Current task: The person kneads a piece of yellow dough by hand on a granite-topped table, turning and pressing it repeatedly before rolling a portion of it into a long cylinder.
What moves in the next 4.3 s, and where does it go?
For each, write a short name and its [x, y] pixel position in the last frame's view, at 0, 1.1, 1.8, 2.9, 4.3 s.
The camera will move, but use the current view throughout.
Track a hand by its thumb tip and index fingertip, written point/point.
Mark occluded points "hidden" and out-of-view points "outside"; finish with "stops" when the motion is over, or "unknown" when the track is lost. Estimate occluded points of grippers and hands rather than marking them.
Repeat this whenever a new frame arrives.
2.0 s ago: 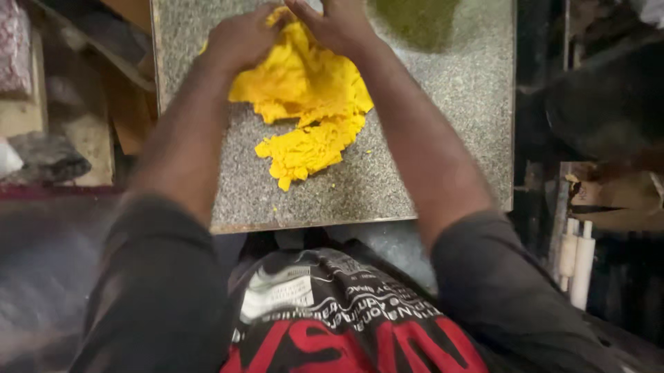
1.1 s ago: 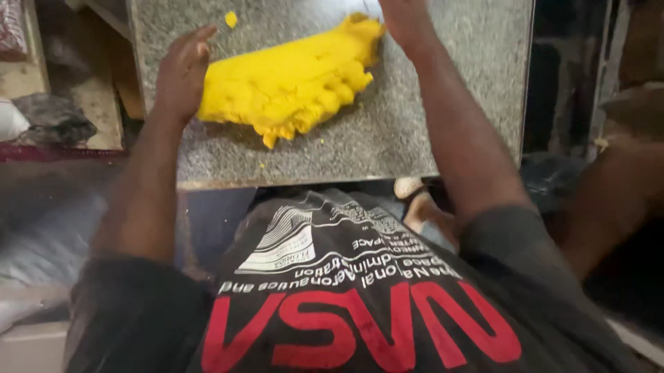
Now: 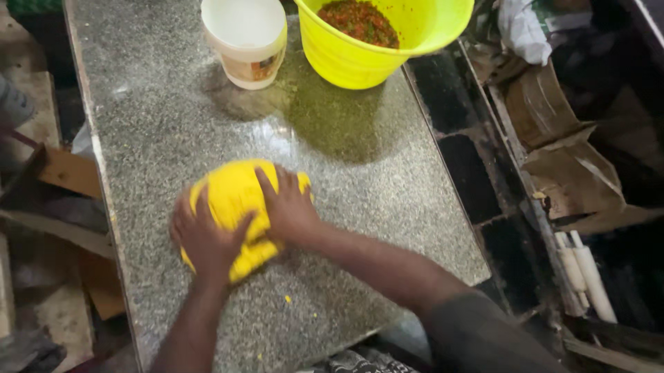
yellow dough: [239, 212] [261, 235] [309, 256] [278, 300] hidden
left hand: [255, 213]/[205, 187] [239, 226]/[230, 199] [275, 267]/[264, 237] [242, 345]/[228, 296] unknown
right hand: [256, 242]/[262, 168] [238, 213]/[243, 200] [342, 205]/[350, 179] [299, 276]/[319, 244] unknown

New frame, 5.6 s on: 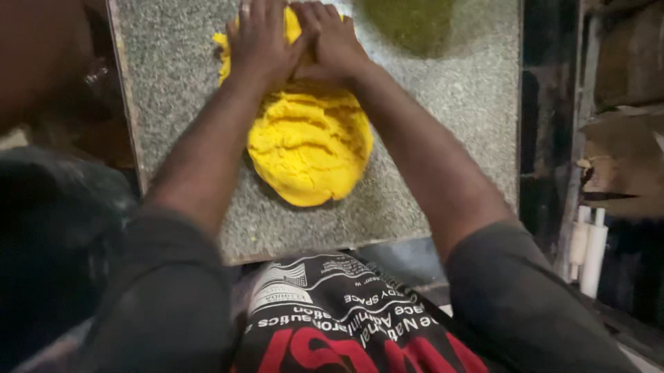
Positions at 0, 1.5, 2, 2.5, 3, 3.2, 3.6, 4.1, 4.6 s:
yellow dough: [307, 116] hidden [306, 136] [315, 130] [315, 116] [311, 100] [320, 116] [315, 134] [316, 132]

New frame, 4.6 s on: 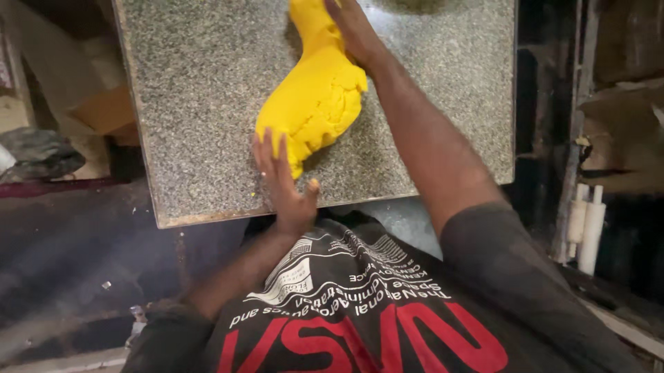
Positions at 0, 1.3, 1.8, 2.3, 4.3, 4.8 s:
yellow dough: [314, 93] [327, 103] [323, 96] [316, 102] [328, 84] [322, 78]
left hand: [316, 184]/[282, 136] [337, 118]/[336, 49] unknown
right hand: outside [332, 140]/[350, 51] [323, 72]/[350, 10] [321, 116]/[343, 50] [302, 64]/[284, 20] unknown

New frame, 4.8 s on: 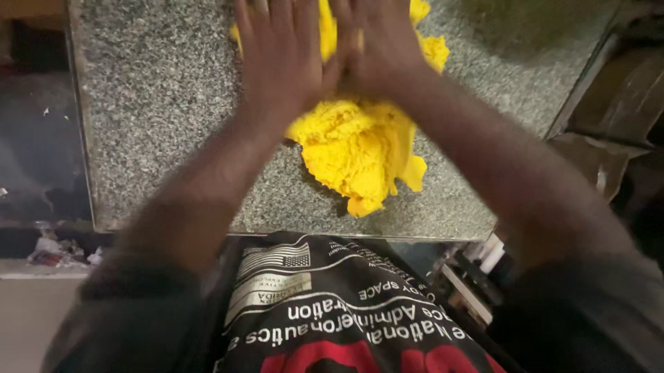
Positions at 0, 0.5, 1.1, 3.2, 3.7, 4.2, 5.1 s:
yellow dough: [351, 116] [352, 109] [370, 141] [322, 111] [329, 82] [318, 104] [306, 167]
left hand: [355, 45]/outside [365, 78]/outside [351, 69]/[351, 23] [351, 65]/outside [372, 106]/outside [360, 69]/outside [293, 217]/[303, 149]

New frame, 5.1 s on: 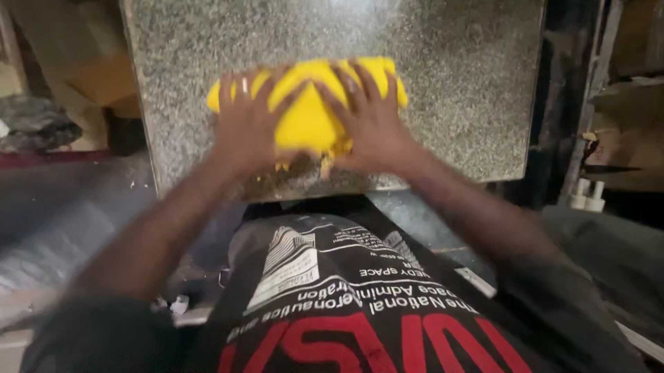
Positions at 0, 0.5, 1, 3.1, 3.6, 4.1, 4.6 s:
yellow dough: [309, 107] [306, 43] outside [322, 73] [331, 28] [324, 29] [322, 58]
left hand: [306, 151]/[300, 84] [318, 67]/outside [313, 67]/outside [338, 78]/outside [363, 28]/outside [334, 52]/outside outside
right hand: [323, 158]/[321, 84] [327, 73]/outside [331, 62]/outside [328, 89]/[344, 4] [316, 44]/outside [323, 41]/outside outside

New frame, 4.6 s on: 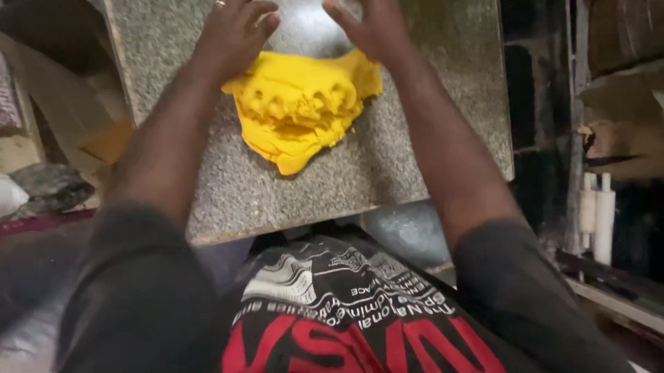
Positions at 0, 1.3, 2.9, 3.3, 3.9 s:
yellow dough: [299, 102] [291, 80] [289, 81] [295, 79] [333, 102]
left hand: [276, 35]/[274, 15] [299, 88]/[274, 29] [295, 77]/[252, 43] [309, 87]/[264, 33] [297, 118]/[281, 91]
right hand: [334, 19]/[344, 3] [301, 87]/[304, 27] [294, 110]/[299, 35] [298, 95]/[306, 18] [357, 59]/[359, 28]

